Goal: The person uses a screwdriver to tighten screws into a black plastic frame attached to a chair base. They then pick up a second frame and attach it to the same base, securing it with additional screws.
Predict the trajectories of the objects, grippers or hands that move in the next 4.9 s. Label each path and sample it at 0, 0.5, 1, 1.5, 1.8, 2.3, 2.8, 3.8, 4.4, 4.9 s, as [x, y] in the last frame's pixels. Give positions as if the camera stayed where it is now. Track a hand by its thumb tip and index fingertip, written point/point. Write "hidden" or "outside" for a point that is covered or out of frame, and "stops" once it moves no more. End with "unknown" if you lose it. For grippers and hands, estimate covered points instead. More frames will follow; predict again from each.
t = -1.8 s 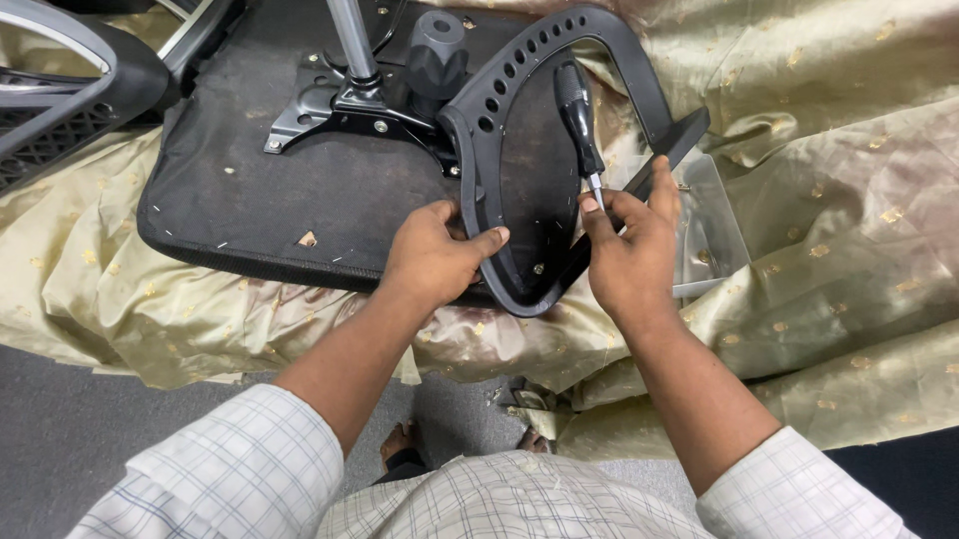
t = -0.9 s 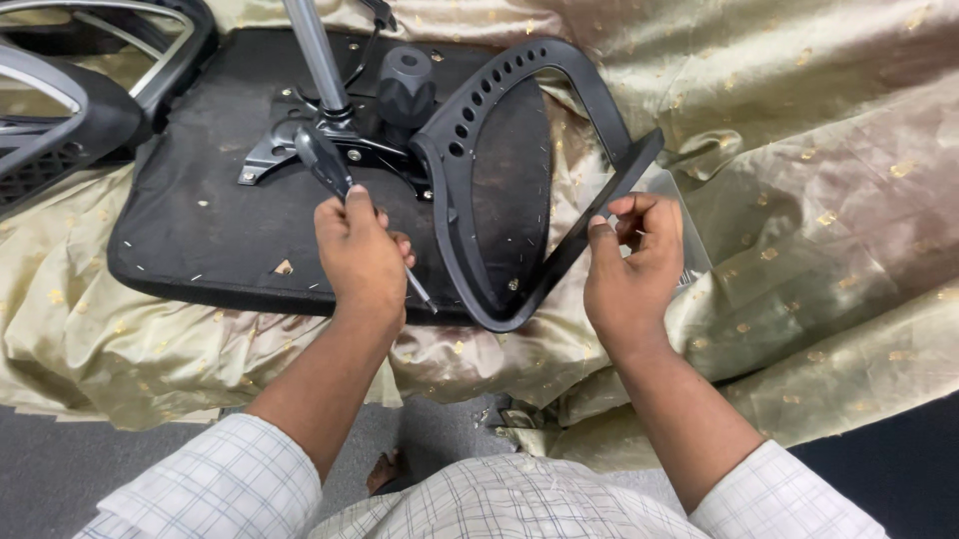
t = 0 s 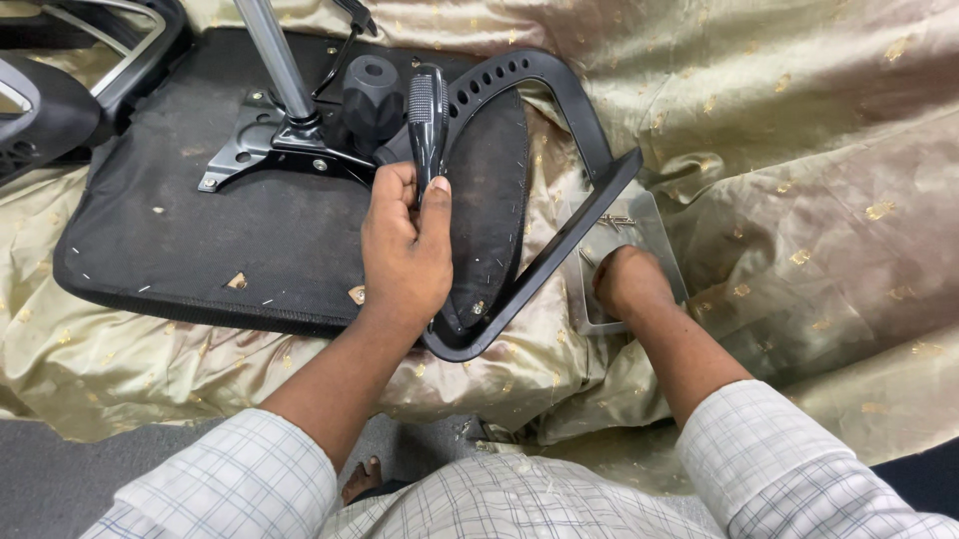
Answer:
black-handled screwdriver: [429, 177] [391, 192] [385, 238] [395, 247] [399, 248] [407, 248] [533, 222] [561, 250] [558, 252] [570, 260]
black plastic armrest frame: [454, 135] [454, 135] [440, 195] [438, 195] [441, 195] [440, 196] [442, 202] [444, 195] stops
small metal screw: hidden [620, 217] hidden hidden hidden hidden hidden [484, 323] stops
left hand: [442, 181]/[432, 184] [419, 187]/[389, 176] [439, 252]/[382, 231] [441, 251]/[399, 241] [442, 253]/[400, 239] [443, 245]/[408, 232] [420, 222]/[408, 237] [465, 300]/[453, 272] [464, 298]/[470, 294] [464, 299]/[452, 288]
right hand: [604, 278]/[606, 281] [629, 228]/[630, 230] [501, 311]/[491, 295] [503, 308]/[485, 308] [492, 326]/[489, 311] [490, 245]/[480, 240] [572, 159]/[602, 123] [589, 197]/[631, 146] [576, 208]/[624, 157] [556, 224]/[639, 194]

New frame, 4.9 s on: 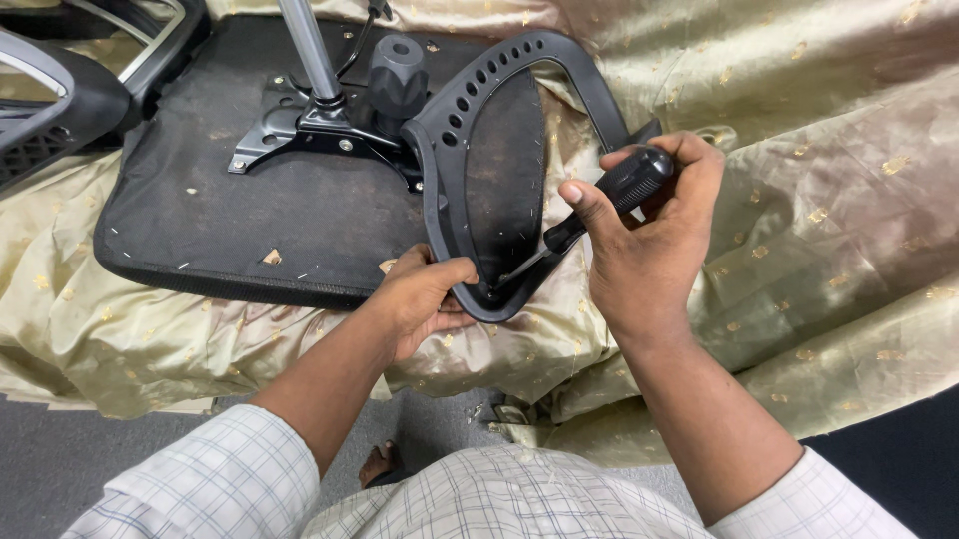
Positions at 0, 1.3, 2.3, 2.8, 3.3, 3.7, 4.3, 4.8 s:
black-handled screwdriver: [578, 222] [521, 213] [537, 221] [524, 218] stops
left hand: [472, 271]/[460, 263] [471, 270]/[474, 280] [478, 273]/[483, 280] stops
right hand: [564, 187]/[646, 152] [524, 189]/[554, 153] [532, 183]/[563, 153] [530, 179]/[545, 142] [538, 204]/[541, 153] [541, 182]/[548, 144] [546, 192]/[549, 134] [541, 202]/[545, 137]

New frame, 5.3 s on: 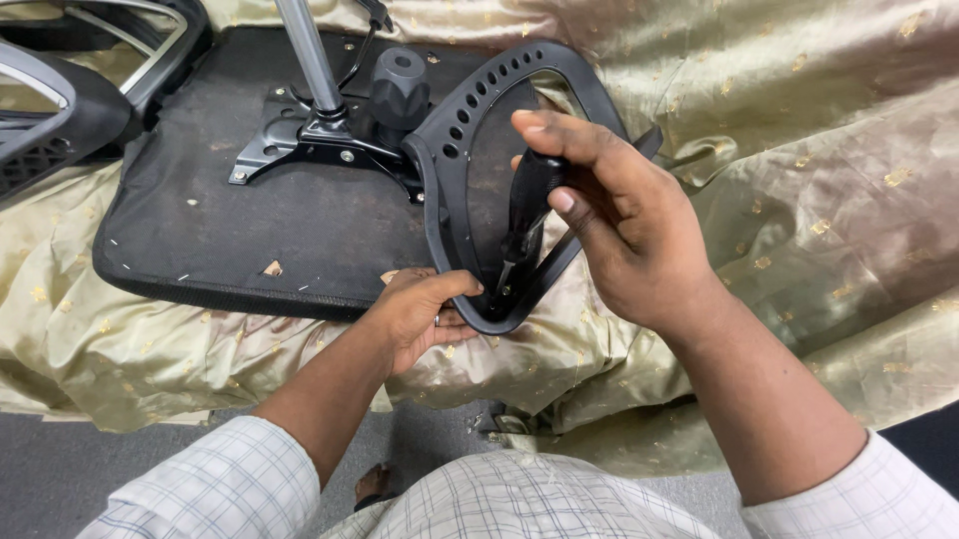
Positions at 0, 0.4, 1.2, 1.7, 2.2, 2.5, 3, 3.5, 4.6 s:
black-handled screwdriver: [521, 222] [532, 222] [512, 232] [499, 228] [507, 222] [516, 228] [523, 224] [521, 227] [518, 232]
right hand: [552, 200]/[538, 133] [542, 192]/[544, 138] [520, 220]/[532, 176] [519, 213]/[517, 168] [499, 210]/[507, 146] [529, 222]/[496, 159] [522, 220]/[530, 141] [536, 225]/[502, 158] [519, 234]/[525, 157]

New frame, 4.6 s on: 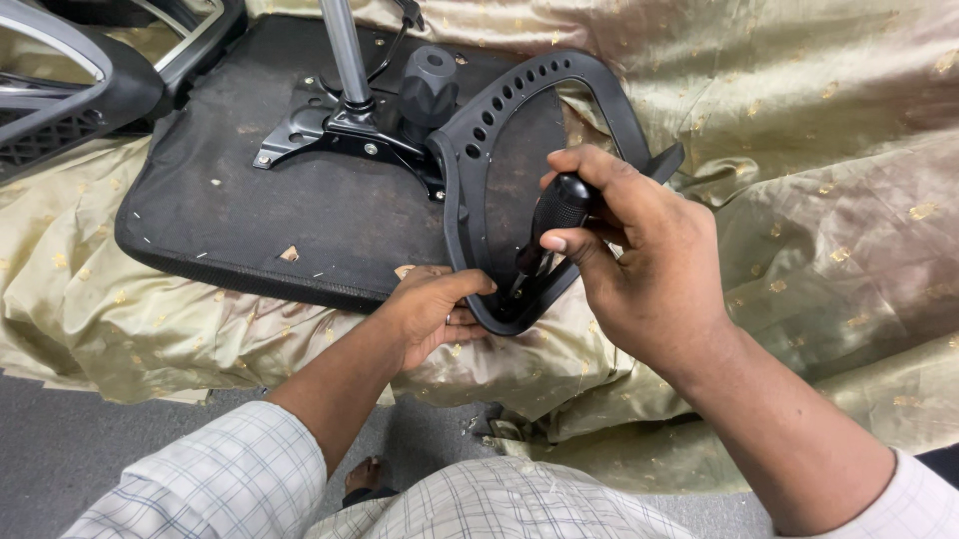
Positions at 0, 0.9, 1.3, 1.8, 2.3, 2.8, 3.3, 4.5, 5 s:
black-handled screwdriver: [545, 234] [547, 233] [558, 227] [550, 226] [559, 219] [648, 301] [699, 335] hidden hidden
right hand: [546, 235]/[560, 159] [548, 245]/[545, 165] [551, 234]/[568, 157] [543, 233]/[553, 157] [568, 181]/[598, 133] [655, 191]/[649, 189] [665, 254]/[664, 261] [641, 279]/[643, 264] [646, 271]/[646, 263]

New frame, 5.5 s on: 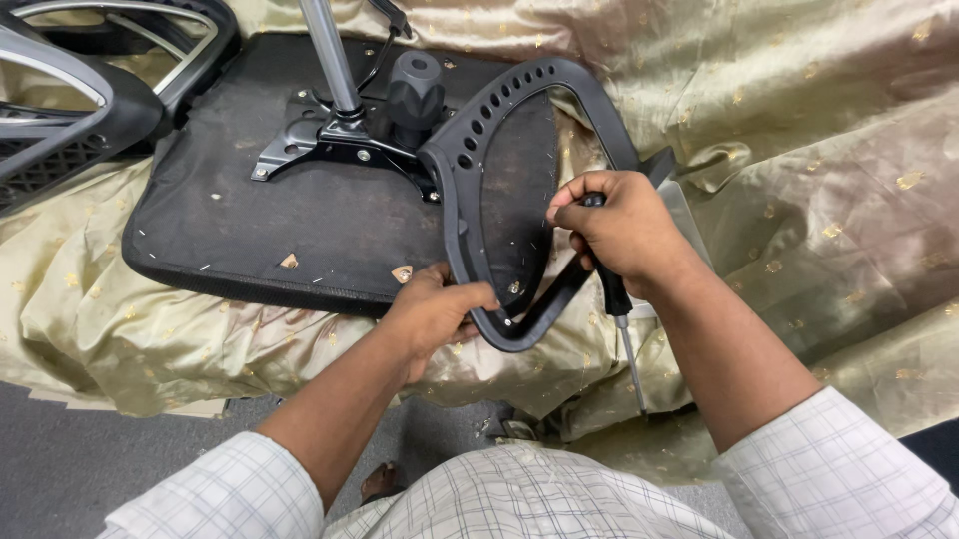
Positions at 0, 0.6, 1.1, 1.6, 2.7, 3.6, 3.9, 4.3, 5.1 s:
black-handled screwdriver: [614, 290] [580, 304] [580, 297] [581, 295] [574, 281] [606, 221] [598, 238] [599, 249] [598, 259]
small metal screw: [548, 223] [499, 250] [493, 264] [494, 264] hidden hidden hidden hidden hidden
left hand: [493, 299]/[485, 287] [479, 260]/[479, 267] [484, 265]/[488, 256] [482, 265]/[487, 252] [481, 265]/[483, 254] [471, 228]/[409, 191] [482, 242]/[484, 236] [465, 264]/[468, 241] [468, 260]/[463, 221]
right hand: [554, 217]/[555, 217] [506, 250]/[506, 250] [499, 262]/[502, 254] [497, 262]/[502, 253] [502, 222]/[518, 229] [638, 201]/[663, 179] [629, 220]/[657, 198] [627, 240]/[658, 215] [629, 251]/[651, 228]

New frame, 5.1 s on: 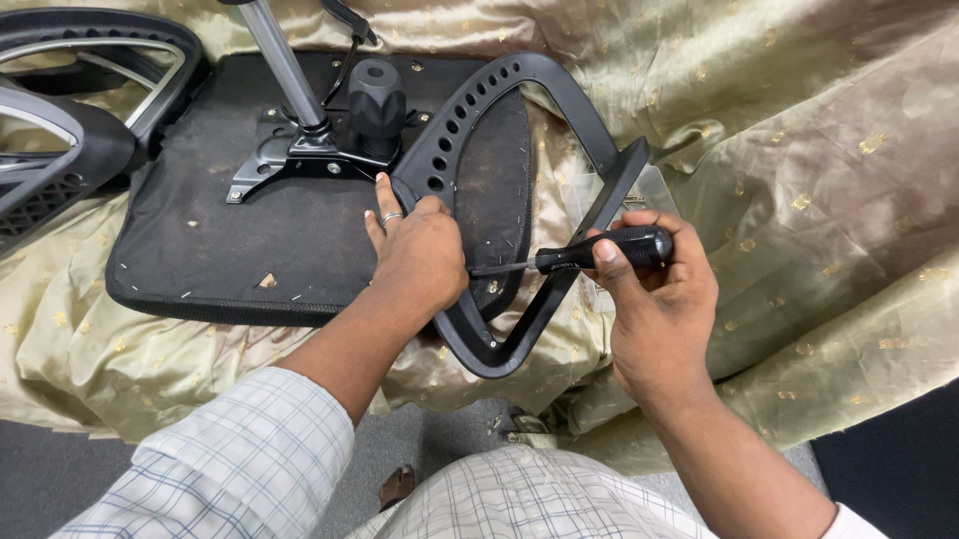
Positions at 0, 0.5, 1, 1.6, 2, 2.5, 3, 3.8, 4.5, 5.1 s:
black-handled screwdriver: [575, 258] [570, 258] [569, 256] [575, 259] [570, 253] [547, 240] [556, 238] [550, 236] [539, 221] [550, 220]
left hand: [452, 268]/[444, 230] [459, 266]/[450, 245] [455, 273]/[459, 273] [458, 273]/[454, 266] [463, 269]/[454, 252] [452, 269]/[444, 233] [450, 268]/[445, 237] [461, 270]/[449, 252] [458, 274]/[463, 272] [460, 278]/[461, 276]
right hand: [605, 247]/[625, 222] [600, 244]/[621, 221] [601, 244]/[622, 222] [608, 245]/[628, 225] [588, 245]/[614, 212] [554, 243]/[580, 188] [567, 237]/[597, 182] [554, 232]/[588, 178] [547, 226]/[581, 118] [575, 209]/[609, 152]

